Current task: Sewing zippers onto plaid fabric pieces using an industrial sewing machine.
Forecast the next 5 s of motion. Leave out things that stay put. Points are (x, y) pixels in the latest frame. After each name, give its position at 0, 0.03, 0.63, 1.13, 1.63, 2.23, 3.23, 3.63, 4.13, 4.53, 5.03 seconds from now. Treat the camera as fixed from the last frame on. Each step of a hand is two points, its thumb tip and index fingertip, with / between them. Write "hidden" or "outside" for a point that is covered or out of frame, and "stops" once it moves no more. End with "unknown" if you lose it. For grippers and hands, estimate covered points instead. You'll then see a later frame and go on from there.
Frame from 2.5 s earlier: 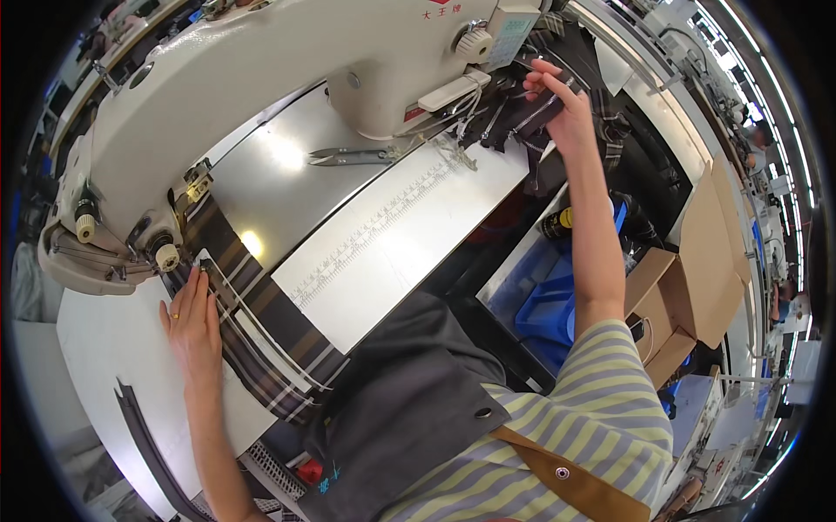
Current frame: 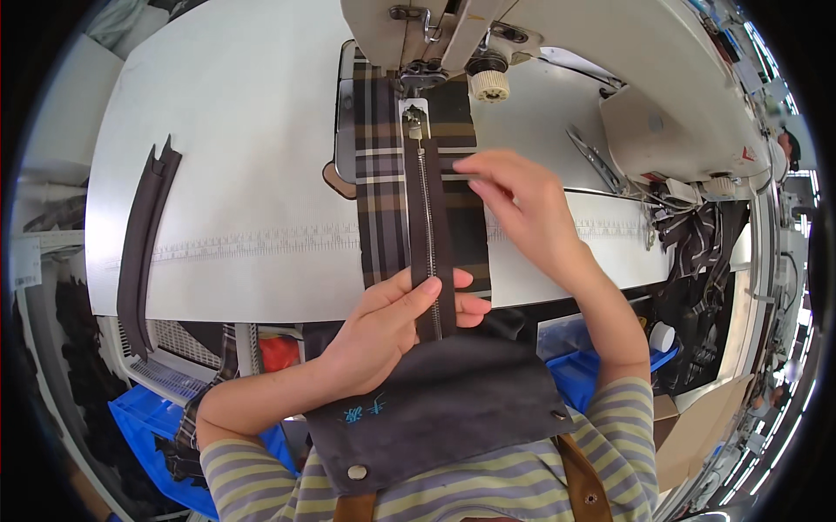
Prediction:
plaid fabric panel: (392, 215) (392, 215) (392, 215) (396, 211) (398, 212) (398, 207) (402, 202) (404, 196) (405, 199) (395, 194) (395, 212)
dark zipper with metal teeth: (428, 235) (429, 233) (431, 207) (429, 207) (427, 208) (425, 203) (441, 208) (443, 206) (443, 207) (432, 204) (425, 214)
dark fabric strip: (141, 235) (141, 235) (141, 235) (141, 235) (141, 235) (141, 235) (141, 235) (128, 254) (142, 217) (169, 277) (293, 263)
left hand: (431, 276)/(461, 277) (429, 274)/(460, 276) (380, 149)/(382, 132) (383, 136)/(394, 122) (388, 142)/(396, 128) (390, 146)/(399, 125) (355, 201)/(372, 169) (158, 185)/(149, 171) (153, 162)/(148, 167) (132, 259)/(155, 229) (266, 246)/(288, 208)
right hand: (464, 190)/(454, 170) (475, 190)/(464, 166) (448, 152)/(438, 139) (444, 142)/(432, 123) (445, 151)/(422, 134) (440, 150)/(425, 129) (446, 144)/(433, 126) (447, 140)/(433, 122) (446, 142)/(434, 124) (433, 140)/(427, 121) (432, 151)/(428, 128)

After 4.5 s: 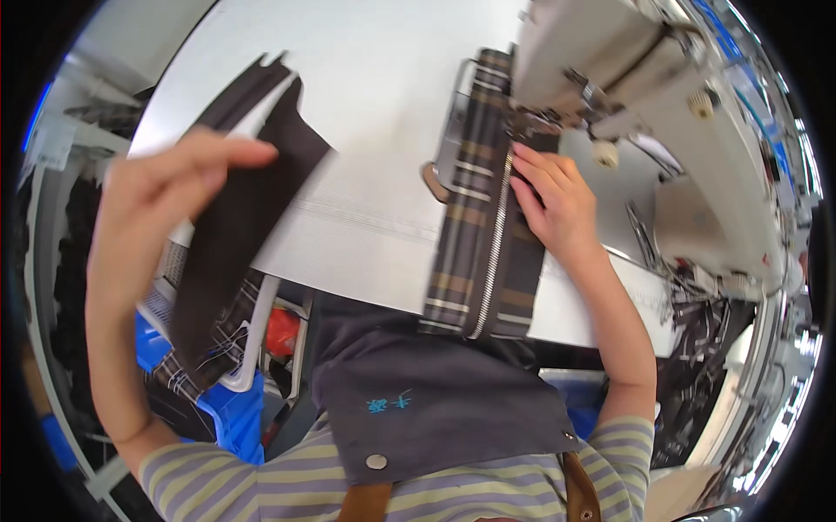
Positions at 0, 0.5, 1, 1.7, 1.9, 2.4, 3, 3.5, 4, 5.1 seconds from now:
plaid fabric panel: (470, 215) (464, 231) (513, 261) (514, 259) (513, 258) (513, 262) (515, 257) (515, 250) (518, 238) (520, 241)
dark fabric strip: (242, 215) (352, 248) (429, 246) (432, 238) (432, 236) (431, 243) (435, 240) (435, 238) (434, 233) (430, 233)
left hand: (209, 181)/(243, 161) (335, 222)/(371, 194) (458, 166)/(496, 149) (457, 166)/(496, 151) (457, 164)/(495, 149) (454, 172)/(495, 158) (453, 171)/(497, 154) (449, 169)/(502, 152) (450, 169)/(503, 152) (454, 176)/(500, 150)
right hand: (515, 178)/(517, 160) (512, 187)/(516, 167) (508, 190)/(512, 167) (507, 192)/(512, 169) (505, 193)/(513, 170) (503, 195)/(512, 172) (503, 193)/(514, 165) (507, 185)/(518, 150) unknown

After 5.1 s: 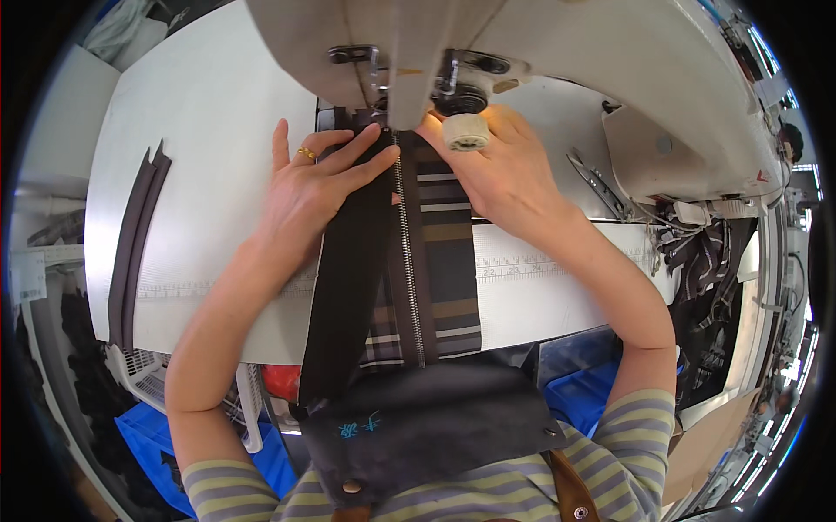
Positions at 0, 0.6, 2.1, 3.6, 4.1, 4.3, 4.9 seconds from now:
dark zipper with metal teeth: (408, 241) (411, 242) (412, 243) (411, 246) (422, 259) stops
dark fabric strip: (350, 264) (356, 267) (359, 269) (367, 258) (368, 267) (373, 268) (376, 266)
left hand: (354, 196)/(389, 150) (354, 189)/(394, 151) (346, 194)/(393, 158) (364, 352)/(388, 319) (364, 353)/(382, 330) (380, 360)/(391, 336) (392, 361)/(397, 334)
right hand: (457, 163)/(428, 132) (451, 135)/(447, 125) (466, 139)/(469, 136) (434, 361)/(413, 351) (427, 371)/(411, 354) stops

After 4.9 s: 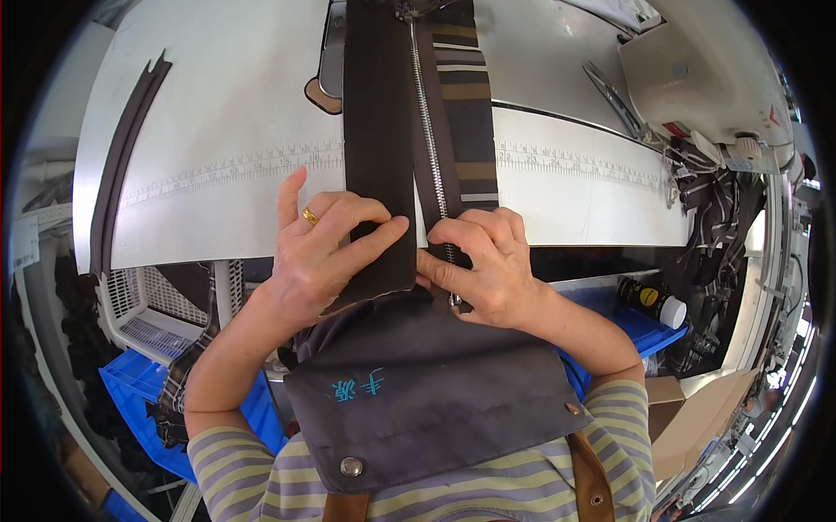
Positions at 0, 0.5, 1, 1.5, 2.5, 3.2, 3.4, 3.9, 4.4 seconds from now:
plaid fabric panel: (464, 128) (463, 133) (460, 134) (456, 113) (458, 114) (455, 76) (453, 63) (410, 132) (402, 130)
dark zipper with metal teeth: (431, 141) (428, 147) (418, 149) (416, 129) (419, 123) (415, 85) (412, 66) (411, 34) (412, 35)
dark fabric strip: (378, 144) (377, 149) (377, 152) (379, 142) (382, 137) (382, 123) (382, 117) (373, 18) (372, 18)
left hand: (389, 259)/(397, 222) (362, 253)/(388, 218) (369, 256)/(393, 221) (358, 257)/(390, 225) (381, 82)/(391, 53) (391, 108)/(401, 50) (392, 97)/(400, 48) (390, 77)/(400, 41) (384, 80)/(398, 56)
right hand: (428, 278)/(413, 250) (451, 284)/(439, 273) (431, 288)/(426, 276) (445, 237)/(421, 191) (441, 268)/(415, 230) (436, 212)/(414, 157) (432, 178)/(414, 129) (432, 102)/(413, 65) (440, 104)/(411, 77)

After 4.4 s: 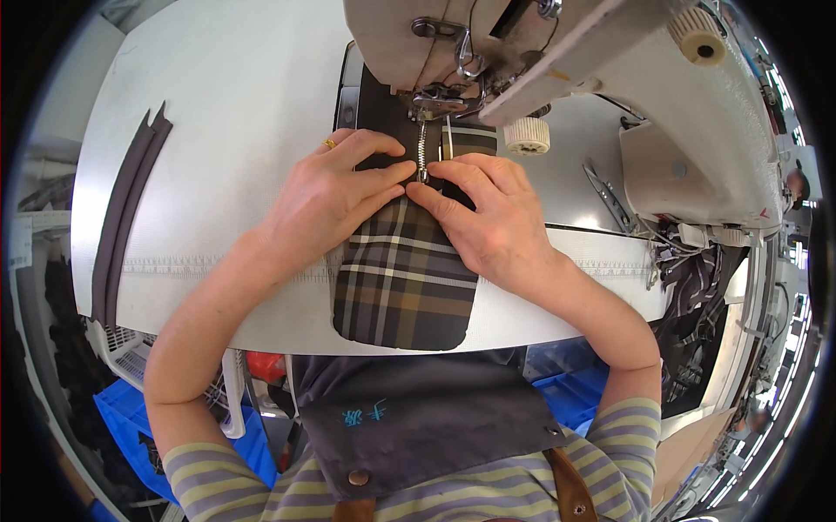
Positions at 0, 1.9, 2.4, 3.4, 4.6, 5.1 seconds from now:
plaid fabric panel: (408, 241) (414, 199) (404, 202) (371, 160) (377, 212) (375, 192)
dark fabric strip: (384, 115) (382, 83) (381, 82) hidden hidden hidden
left hand: (392, 188)/(408, 163) (396, 147)/(407, 129) (390, 140)/(403, 127) (395, 122)/(402, 117) (401, 119)/(399, 118) (390, 135)/(399, 127)
right hand: (445, 212)/(420, 186) (458, 132)/(451, 124) (423, 146)/(434, 140) (366, 229)/(358, 204) (374, 256)/(369, 171) (403, 225)/(397, 175)

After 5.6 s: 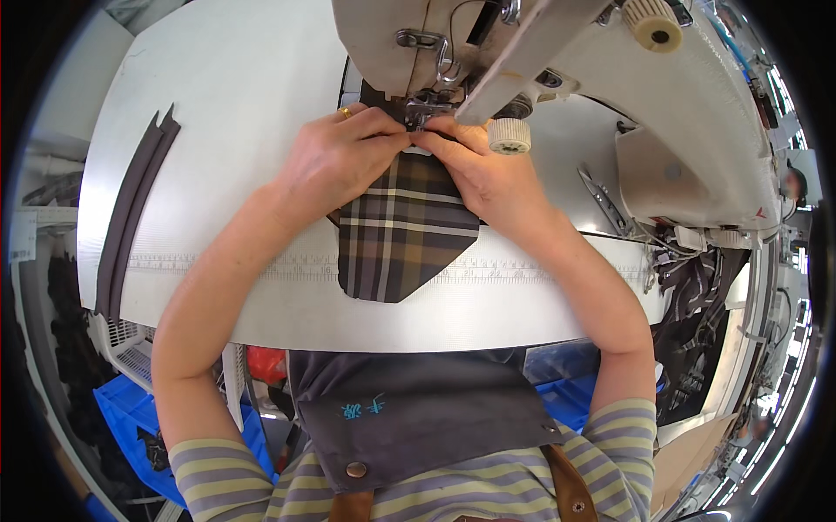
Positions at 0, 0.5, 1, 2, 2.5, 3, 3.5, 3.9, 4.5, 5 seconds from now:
plaid fabric panel: (402, 202) (398, 206) (402, 189) (390, 169) (272, 100) (376, 231) (397, 267) (381, 255) (380, 244) (381, 257)
dark zipper with metal teeth: hidden hidden hidden hidden (192, 116) (407, 251) (436, 281) (420, 277) (425, 259) (420, 263)
dark fabric strip: (379, 97) (377, 94) hidden hidden (216, 153) (439, 270) (468, 301) (452, 291) (457, 274) (453, 280)
left hand: (387, 150)/(402, 142) (387, 145)/(397, 141) (373, 139)/(398, 132) (420, 25)/(412, 11) (140, 153)/(158, 127) (371, 366)/(414, 310) (392, 176)/(425, 148) (359, 191)/(391, 156) (386, 163)/(394, 133) (390, 189)/(401, 148)
right hand: (448, 156)/(423, 139) (453, 167)/(418, 142) (452, 158)/(419, 136) (451, 145)/(434, 132) (424, 188)/(418, 159) (468, 150)/(474, 111) (451, 226)/(446, 214) (440, 234)/(433, 217) (451, 174)/(438, 160) (432, 194)/(426, 174)

